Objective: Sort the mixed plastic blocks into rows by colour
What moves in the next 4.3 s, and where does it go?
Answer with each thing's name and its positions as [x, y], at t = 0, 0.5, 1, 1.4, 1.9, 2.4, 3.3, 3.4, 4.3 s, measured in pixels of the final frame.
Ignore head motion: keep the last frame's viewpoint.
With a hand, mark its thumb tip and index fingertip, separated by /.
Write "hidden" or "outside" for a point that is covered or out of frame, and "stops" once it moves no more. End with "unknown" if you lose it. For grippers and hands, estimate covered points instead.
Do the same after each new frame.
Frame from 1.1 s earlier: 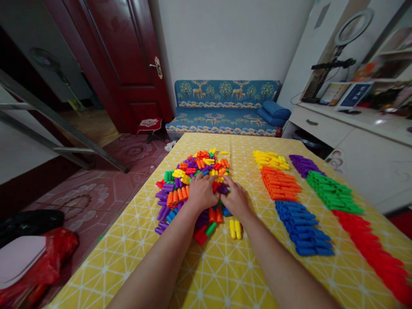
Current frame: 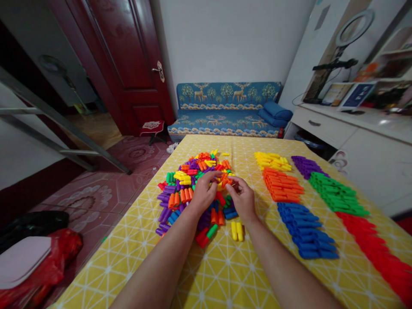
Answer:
orange plastic block: [227, 181] [223, 183] [235, 182] [282, 175] [277, 176] hidden hidden hidden hidden
left hand: [214, 184]/[224, 175] [218, 184]/[226, 179] [220, 184]/[225, 176] [220, 185]/[226, 180] [219, 185]/[226, 182] [215, 185]/[219, 180] [219, 182]/[223, 178] [219, 181]/[223, 179] [224, 186]/[230, 179]
right hand: [228, 185]/[228, 178] [225, 189]/[225, 186] [235, 185]/[237, 175] [281, 178]/[279, 170] [277, 179]/[272, 171] [229, 197]/[227, 182] [223, 190]/[222, 185] [226, 186]/[226, 182] [227, 182]/[228, 180]

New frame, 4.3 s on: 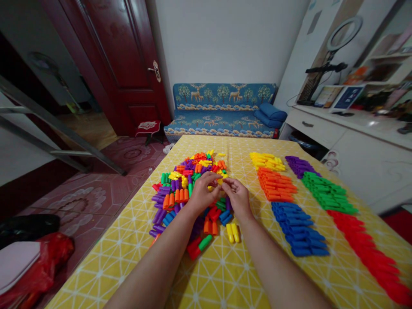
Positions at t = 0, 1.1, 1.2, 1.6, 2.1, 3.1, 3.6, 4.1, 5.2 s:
yellow plastic block: [220, 181] [270, 155] [269, 156] [268, 155] hidden hidden hidden hidden hidden
joined red and orange blocks: hidden hidden hidden hidden hidden [218, 177] [224, 188] stops
left hand: [219, 186]/[225, 179] [215, 183]/[222, 182] [215, 183]/[222, 182] [215, 184]/[222, 182] [215, 184]/[222, 182] [211, 182]/[218, 176] [216, 194]/[223, 180] stops
right hand: [222, 182]/[223, 180] [274, 158]/[267, 155] [274, 158]/[266, 155] [273, 154]/[266, 152] [243, 160]/[244, 158] [219, 179]/[217, 176] [222, 186]/[223, 184] [227, 157]/[233, 154] [230, 157]/[244, 155]

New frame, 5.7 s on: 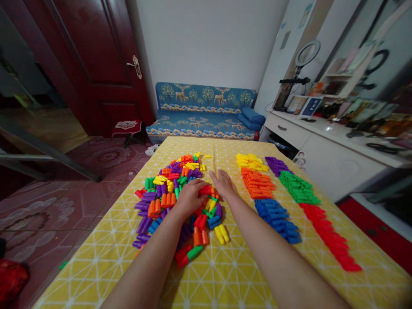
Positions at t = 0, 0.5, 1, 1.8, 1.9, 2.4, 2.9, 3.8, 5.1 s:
left hand: [204, 195]/[211, 186] [203, 195]/[210, 186] [202, 195]/[210, 185] [203, 196]/[209, 186] [203, 196]/[209, 186] [203, 196]/[209, 186] [203, 196]/[209, 186] [214, 171]/[214, 163] [268, 247]/[256, 219]
right hand: [210, 172]/[219, 170] [208, 197]/[212, 186] [241, 195]/[235, 188] [302, 199]/[279, 197] [302, 200]/[279, 197] [300, 202]/[278, 198] [299, 203]/[278, 198] [301, 204]/[288, 208] [301, 204]/[290, 211]

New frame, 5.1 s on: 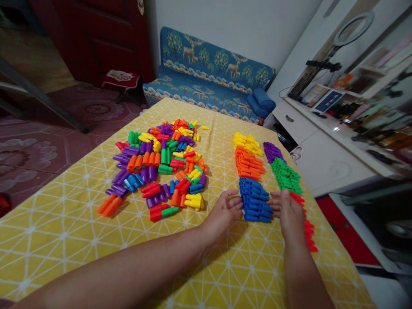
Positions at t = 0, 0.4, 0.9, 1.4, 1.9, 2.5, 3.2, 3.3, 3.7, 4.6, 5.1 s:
left hand: [243, 218]/[239, 192] [243, 218]/[236, 194] [242, 219]/[235, 198] [240, 219]/[234, 197] [239, 219]/[234, 197] [239, 219]/[234, 197] [244, 218]/[250, 186] [244, 218]/[250, 186] stops
right hand: [286, 189]/[272, 194] [285, 189]/[271, 195] [282, 189]/[270, 199] [273, 193]/[274, 207] [266, 197]/[270, 206] [266, 195]/[271, 205] [266, 195]/[266, 183] [265, 195]/[265, 183] [263, 195]/[263, 185] [259, 196]/[258, 182] [257, 194]/[261, 180]

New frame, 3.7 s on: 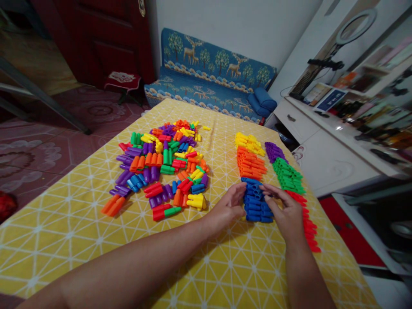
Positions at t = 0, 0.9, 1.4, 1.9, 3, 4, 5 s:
right hand: [265, 195]/[264, 185] [261, 196]/[260, 182] [259, 194]/[263, 180] [255, 195]/[255, 180] [275, 202]/[271, 189] [271, 197]/[269, 188] [270, 202]/[268, 186]

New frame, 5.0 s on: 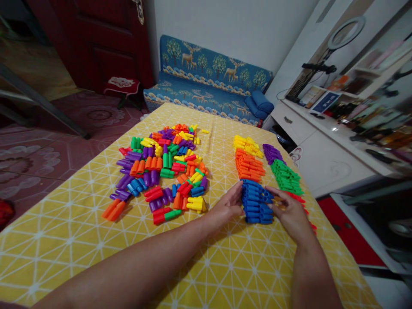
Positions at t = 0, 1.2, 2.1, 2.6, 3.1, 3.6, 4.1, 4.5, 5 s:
blue plastic block: [198, 191] [198, 191] [198, 191] [198, 191] [198, 191] [191, 179] [190, 170] [186, 169] [199, 169]
yellow two-prong block: [196, 203] [196, 203] [196, 203] [196, 203] [196, 203] [192, 187] [194, 179] [184, 186] [187, 186]
left hand: [245, 217]/[249, 183] [244, 214]/[243, 181] [249, 207]/[238, 185] [241, 200]/[233, 183] [237, 212]/[250, 213] [180, 168]/[186, 165] [188, 175]/[192, 171] [188, 170]/[181, 177] [182, 159]/[184, 167]
right hand: [268, 203]/[266, 187] [271, 193]/[270, 188] [272, 193]/[271, 188] [273, 194]/[272, 189] [287, 191]/[285, 186] [190, 192]/[192, 177] [189, 179]/[192, 167] [188, 180]/[190, 167] [196, 174]/[200, 163]

